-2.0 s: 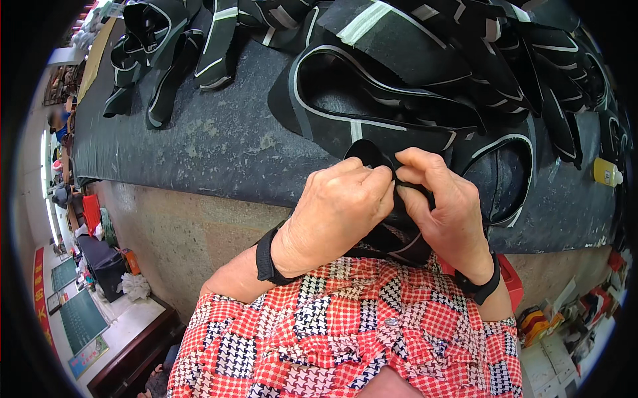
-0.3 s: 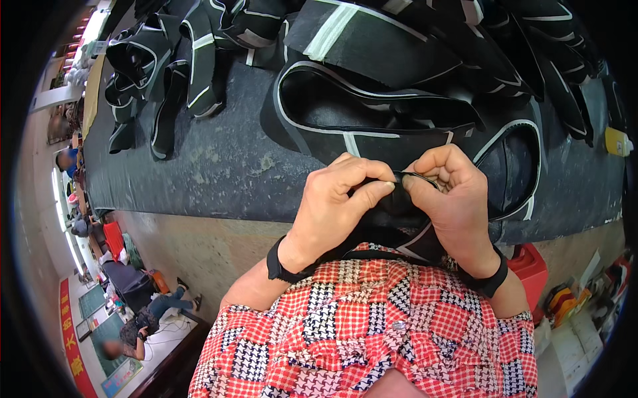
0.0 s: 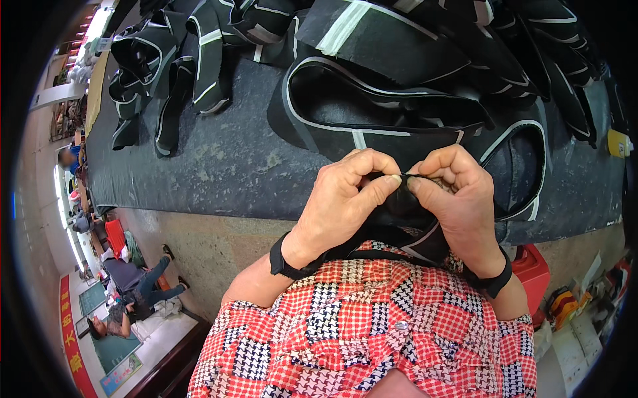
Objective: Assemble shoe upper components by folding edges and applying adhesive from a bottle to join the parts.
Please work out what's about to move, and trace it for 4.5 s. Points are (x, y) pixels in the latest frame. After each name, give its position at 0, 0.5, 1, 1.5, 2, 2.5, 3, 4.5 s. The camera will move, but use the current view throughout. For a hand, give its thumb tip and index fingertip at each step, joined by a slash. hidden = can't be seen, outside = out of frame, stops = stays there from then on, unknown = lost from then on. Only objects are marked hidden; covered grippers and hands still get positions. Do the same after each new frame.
black shoe upper with grey trim: (401, 217) (404, 215) (406, 212) (407, 214) (421, 209) (427, 212) (429, 220) (426, 214)
left hand: (392, 181)/(390, 176) (392, 182)/(391, 176) (394, 180)/(395, 174) (397, 183)/(406, 163) (421, 171)/(421, 173) (428, 160)/(427, 166) (422, 167)/(420, 175) (410, 155)/(421, 175)
right hand: (416, 181)/(422, 171) (417, 180)/(425, 168) (415, 183)/(425, 166) (426, 183)/(445, 165) (437, 175)/(451, 150) (437, 181)/(442, 154) (435, 192)/(433, 165) (440, 179)/(438, 154)

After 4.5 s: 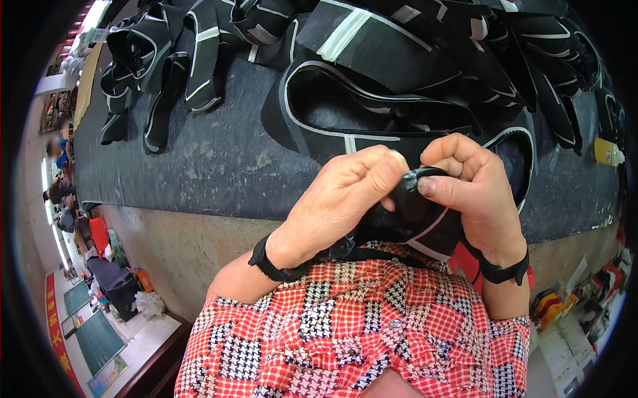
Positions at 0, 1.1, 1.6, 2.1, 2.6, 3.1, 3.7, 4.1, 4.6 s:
black shoe upper with grey trim: (414, 214) (328, 222) (142, 34) hidden hidden hidden hidden hidden hidden
black shoe upper with grey trim: (367, 113) (367, 113) (367, 113) (347, 126) (377, 136) stops
black shoe upper with grey trim: (510, 157) (510, 157) (510, 157) (510, 157) (508, 173) (500, 175) (493, 192) (490, 182) (472, 166)
left hand: (400, 158)/(409, 177) (313, 189)/(309, 199) unknown
right hand: (427, 181)/(425, 157) (367, 211)/(367, 166) (600, 191)/(589, 144) (571, 183)/(569, 155) (605, 222)/(609, 196) (548, 248)/(563, 227) (502, 232)/(507, 215) (530, 230)/(530, 228) (512, 186)/(511, 166)

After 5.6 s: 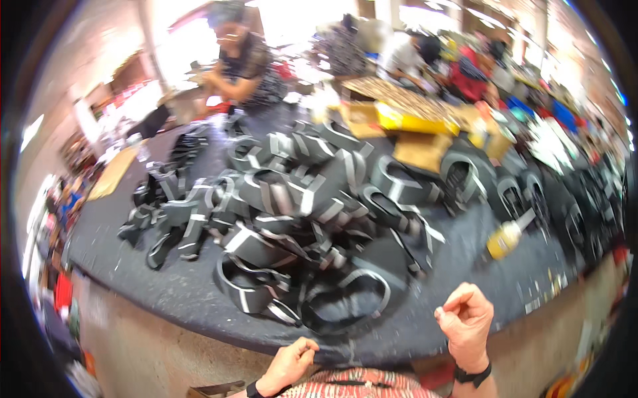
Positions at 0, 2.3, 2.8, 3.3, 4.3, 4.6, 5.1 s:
glue bottle with long nozzle: (503, 240) (503, 240) (503, 240) (503, 240) (502, 241) (506, 238) (553, 224)
black shoe upper with grey trim: (407, 182) (407, 182) (407, 182) (407, 182) (406, 177) (426, 173) (521, 205)
left hand: (314, 354)/(315, 348) (612, 214)/(599, 194) unknown

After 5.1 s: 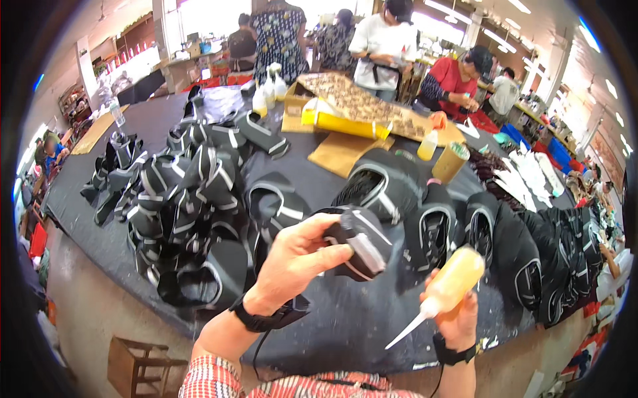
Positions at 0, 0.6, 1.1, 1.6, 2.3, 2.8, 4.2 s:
glue bottle with long nozzle: (454, 282) (508, 256) (467, 274) (481, 284) (489, 293) (487, 291) (433, 273)
black shoe upper with grey trim: (354, 242) (414, 299) (365, 120) (261, 163) (273, 164) stops
black shoe upper with grey trim: (290, 250) (290, 250) (290, 250) (290, 250) (290, 250) (290, 250) (256, 220)
left hand: (347, 247)/(352, 220) (407, 300)/(411, 276) (378, 113)/(384, 76) (263, 192)/(276, 187) (335, 235)/(343, 230) (324, 238)/(331, 226) (258, 247)/(264, 228)
right hand: (472, 290)/(445, 267) (528, 259)/(506, 232) (490, 273)/(459, 261) (501, 295)/(475, 280) (499, 303)/(474, 290) (493, 299)/(469, 288) (454, 281)/(422, 276)

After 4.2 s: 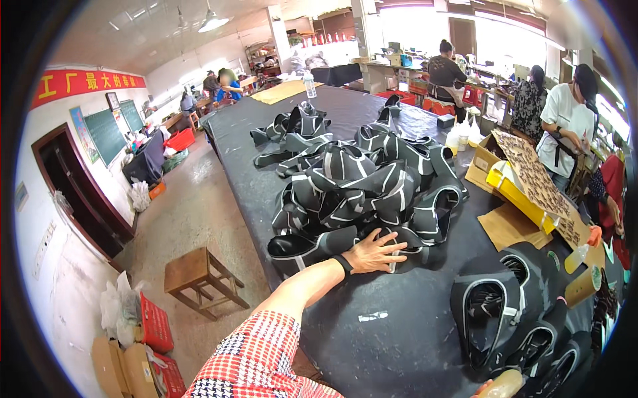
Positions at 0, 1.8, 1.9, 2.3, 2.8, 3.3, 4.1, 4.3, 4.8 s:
glue bottle with long nozzle: (501, 385) outside outside outside outside outside hidden hidden outside
black shoe upper with grey trim: (488, 303) (478, 305) (478, 305) (470, 307) (482, 311) (475, 313) (432, 384) (430, 386) (428, 393)
left hand: (390, 270)/(407, 258) (450, 348)/(465, 341) (450, 348)/(464, 341) (451, 352)/(462, 350) (475, 329)/(474, 322) (498, 314)/(498, 312) (445, 394)/(448, 392) outside outside
right hand: outside/(492, 382) outside stops

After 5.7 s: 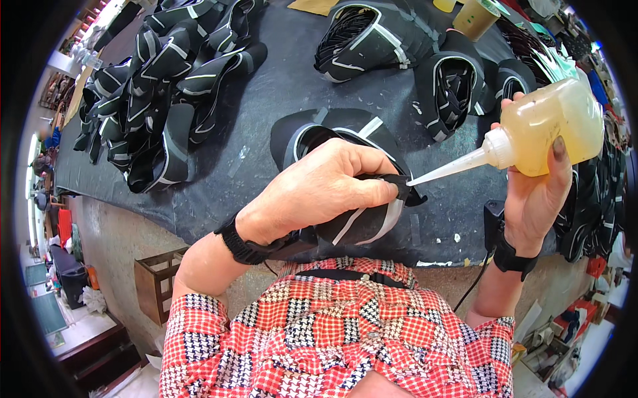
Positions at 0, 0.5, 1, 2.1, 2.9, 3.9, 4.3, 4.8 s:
glue bottle with long nozzle: (546, 127) (547, 127) (547, 127) hidden (531, 119) (611, 158) (517, 143) (512, 148)
black shoe upper with grey trim: (359, 191) (364, 189) (366, 187) (369, 182) hidden (367, 165) (338, 147) outside

